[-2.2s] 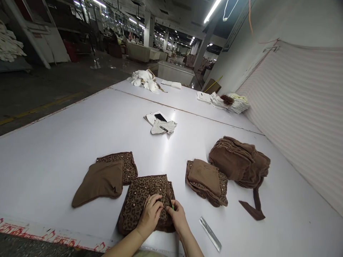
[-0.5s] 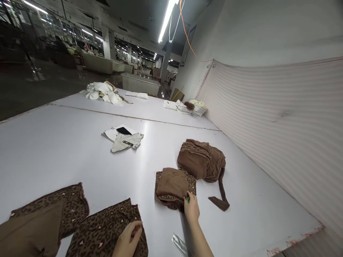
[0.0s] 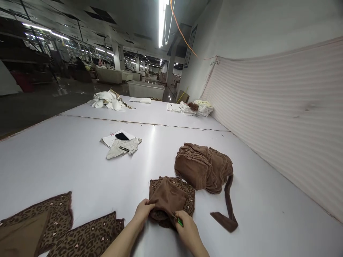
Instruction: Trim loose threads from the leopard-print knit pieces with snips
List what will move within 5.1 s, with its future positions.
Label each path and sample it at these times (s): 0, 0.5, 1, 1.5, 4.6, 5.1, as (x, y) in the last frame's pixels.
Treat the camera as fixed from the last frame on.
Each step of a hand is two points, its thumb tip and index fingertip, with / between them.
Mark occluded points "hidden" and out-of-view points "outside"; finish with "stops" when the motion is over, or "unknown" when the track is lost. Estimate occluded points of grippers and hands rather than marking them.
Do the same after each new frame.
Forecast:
green thread snips: (179, 221) (172, 221) (161, 220) (138, 241) (184, 219) (188, 225)
plain brown fabric piece: (168, 198) (173, 208) (130, 227) (91, 247) (117, 188) (117, 188)
right hand: (179, 219)/(174, 215) (185, 209)/(185, 213) (153, 225)/(154, 229) (123, 253)/(127, 236) (176, 215)/(175, 214) (187, 227)/(184, 220)

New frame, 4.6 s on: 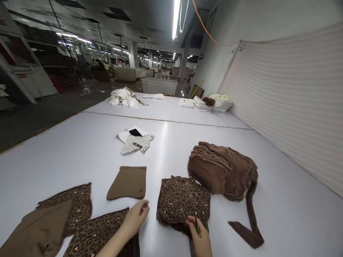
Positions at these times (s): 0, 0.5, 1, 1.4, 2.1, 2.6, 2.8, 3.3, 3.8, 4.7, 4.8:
green thread snips: (197, 225) (202, 231) (206, 225) (210, 236) (207, 240) (209, 238) outside outside outside outside outside
leopard-print knit piece: (183, 201) (182, 201) (181, 206) (180, 211) (182, 209) (181, 211) (182, 212) (180, 211) (181, 211) stops
right hand: (188, 220)/(187, 218) (200, 234)/(197, 225) (202, 222)/(200, 220) (202, 229)/(200, 228) (202, 238)/(200, 226) (205, 236)/(203, 231) (205, 246)/(199, 252) (199, 250)/outside (199, 256)/outside (195, 256)/outside (195, 256)/outside

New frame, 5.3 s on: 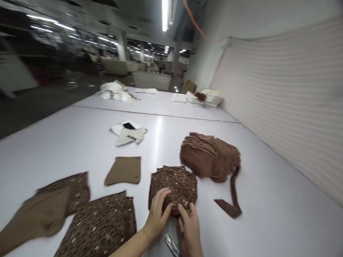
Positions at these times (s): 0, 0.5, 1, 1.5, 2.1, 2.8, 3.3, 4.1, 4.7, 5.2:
green thread snips: (188, 209) (151, 188) (129, 243) (128, 230) (149, 224) (128, 230) (157, 218) (192, 204) (194, 201) (196, 210)
leopard-print knit piece: (173, 189) (75, 229) outside outside (153, 179) stops
leopard-print knit piece: hidden (173, 193) (173, 193) (173, 193) (173, 193) (173, 193) (173, 193) (172, 188) (175, 186) (176, 185)
left hand: (170, 209)/(171, 197) (84, 213)/(98, 197) outside/(74, 247) outside/(75, 247) (104, 254)/(111, 228) (101, 250)/(108, 226) (134, 223)/(138, 215) (183, 202)/(185, 200) (187, 194)/(191, 197) (188, 194)/(191, 196)
right hand: (180, 204)/(184, 207) (137, 195)/(146, 193) (120, 247)/(121, 246) (122, 235)/(120, 231) (142, 227)/(142, 223) (128, 232)/(126, 231) unknown

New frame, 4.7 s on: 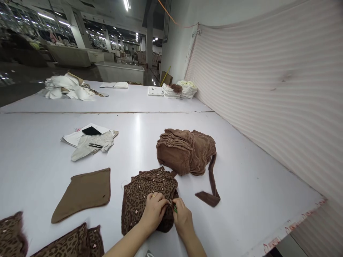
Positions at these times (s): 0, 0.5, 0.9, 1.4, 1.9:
green thread snips: (174, 207) (176, 218) (177, 229) stops
left hand: (165, 203)/(169, 204) (165, 204)/(169, 204) (168, 211)/(171, 209) (168, 214)/(169, 215) (169, 216)/(169, 218)
right hand: (176, 207)/(171, 205) (176, 211)/(174, 213) (176, 211)/(171, 220) (174, 213)/(171, 223) (173, 214)/(172, 225)

